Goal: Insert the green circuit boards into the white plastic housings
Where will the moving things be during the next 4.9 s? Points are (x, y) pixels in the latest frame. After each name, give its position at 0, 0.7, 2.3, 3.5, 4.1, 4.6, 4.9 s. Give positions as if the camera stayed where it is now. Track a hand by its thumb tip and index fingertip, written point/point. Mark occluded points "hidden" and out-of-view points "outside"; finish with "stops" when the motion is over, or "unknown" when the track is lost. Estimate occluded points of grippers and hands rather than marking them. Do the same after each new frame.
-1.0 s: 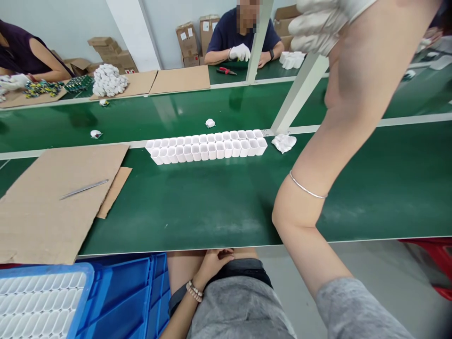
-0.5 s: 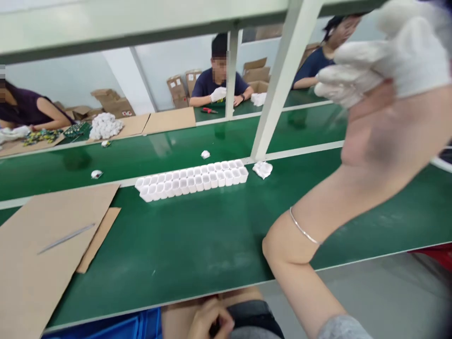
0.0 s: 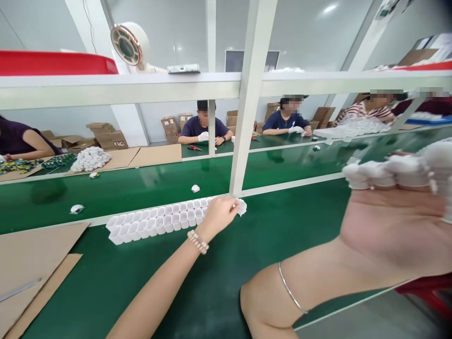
green circuit board with white cap: (196, 188) (196, 188) (227, 178) (145, 201) (141, 211) (142, 212) (138, 210)
left hand: (237, 207)/(238, 213) (200, 183)/(199, 186) (89, 227)/(91, 217) (120, 215)/(125, 194) (115, 223)/(124, 200) (114, 220)/(126, 200) (122, 220)/(127, 198)

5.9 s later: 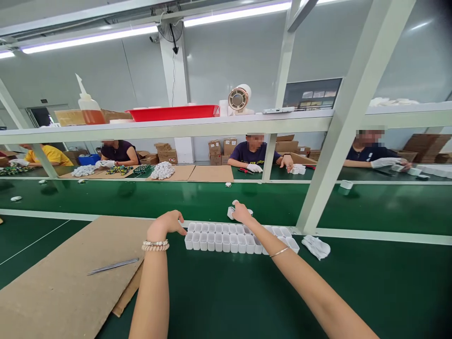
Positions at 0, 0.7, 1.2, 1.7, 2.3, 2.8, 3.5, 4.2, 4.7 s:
white plastic housing: (231, 213) outside stops
white plastic housing: hidden hidden (200, 231) (213, 230) (226, 213) (237, 228) (241, 233) (242, 234) (246, 239)
green circuit board with white cap: (249, 212) (262, 216) (262, 202) (264, 198) (257, 213) (272, 227) (266, 234) (266, 236) (274, 241)
left hand: (185, 235)/(182, 227) (190, 241)/(184, 246) (197, 232)/(194, 234) (218, 221)/(211, 228) (233, 219)/(225, 204) (232, 233)/(243, 218) (231, 234)/(245, 218) (234, 235)/(247, 221) (241, 244)/(253, 227)
right hand: (228, 210)/(230, 207) (259, 216)/(260, 215) (258, 205)/(260, 199) (265, 204)/(260, 192) (259, 222)/(254, 205) (270, 245)/(276, 222) (268, 246)/(269, 231) (269, 246)/(271, 234) (272, 253)/(274, 236)

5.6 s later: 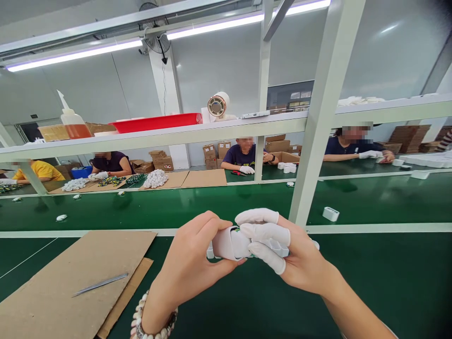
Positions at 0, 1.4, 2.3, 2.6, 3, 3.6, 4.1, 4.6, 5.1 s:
white plastic housing: (224, 244) (230, 251) (232, 256) (233, 259) (230, 254) (230, 249) (225, 247) (230, 254) (223, 252)
green circuit board with white cap: (239, 244) (238, 253) (236, 257) (237, 260) (231, 255) (232, 249) (227, 246) (233, 254) (225, 249)
left hand: (240, 253)/(234, 230) (238, 270)/(243, 238) (237, 282)/(243, 241) (238, 286)/(246, 247) (234, 279)/(239, 241) (238, 273)/(239, 237) (232, 275)/(233, 245) (234, 285)/(234, 257) (225, 279)/(232, 250)
right hand: (252, 247)/(241, 234) (239, 275)/(217, 210) (239, 266)/(214, 218) (233, 268)/(211, 223) (235, 246)/(219, 213) (230, 248)/(221, 210) (234, 262)/(225, 233) (240, 298)/(218, 254) (235, 267)/(221, 241)

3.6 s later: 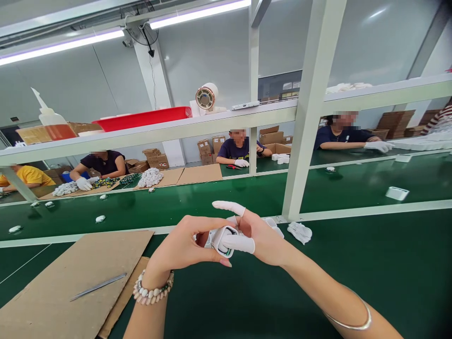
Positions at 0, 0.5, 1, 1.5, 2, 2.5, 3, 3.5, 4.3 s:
white plastic housing: (223, 242) (219, 240) (223, 247) (214, 246) (213, 245) (218, 253) (220, 257) (223, 258) (223, 259)
green circuit board with white cap: (225, 242) (220, 239) (226, 247) (217, 243) (218, 243) (222, 249) (224, 251) (224, 252) (226, 254)
left hand: (231, 264)/(233, 230) (225, 268)/(227, 238) (227, 276)/(228, 250) (217, 272)/(225, 243) (218, 271)/(224, 240) (220, 279)/(226, 256) (217, 275)/(226, 261) (217, 278)/(223, 264) (221, 279)/(226, 264)
right hand: (222, 241)/(214, 205) (227, 254)/(218, 227) (232, 289)/(210, 248) (227, 259)/(212, 235) (229, 261)/(213, 239) (230, 239)/(227, 232) (229, 241)/(222, 236) (228, 241)/(219, 234) (225, 245)/(217, 234)

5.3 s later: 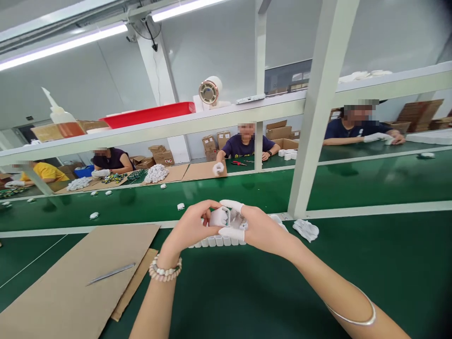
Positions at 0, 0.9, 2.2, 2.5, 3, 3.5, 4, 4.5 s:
white plastic housing: (219, 218) (223, 210) (242, 209) (242, 209) (242, 209) (242, 209) (242, 209) hidden
white plastic housing: hidden (183, 232) (198, 239) (204, 253) (205, 249) stops
green circuit board with white cap: (181, 206) (181, 206) (215, 230) (214, 249) (215, 246) (217, 248) stops
left hand: (223, 231)/(222, 213) (184, 238)/(184, 233) (192, 234)/(205, 230) (196, 239)/(209, 242) (197, 238)/(210, 238) (201, 238)/(212, 239) (203, 238)/(215, 241) (204, 236)/(215, 243)
right hand: (224, 231)/(226, 214) (204, 200)/(203, 195) (221, 241)/(214, 222) (218, 261)/(207, 237) (218, 251)/(215, 238) (221, 249)/(222, 243) (220, 250)/(231, 248) (224, 256)/(234, 246)

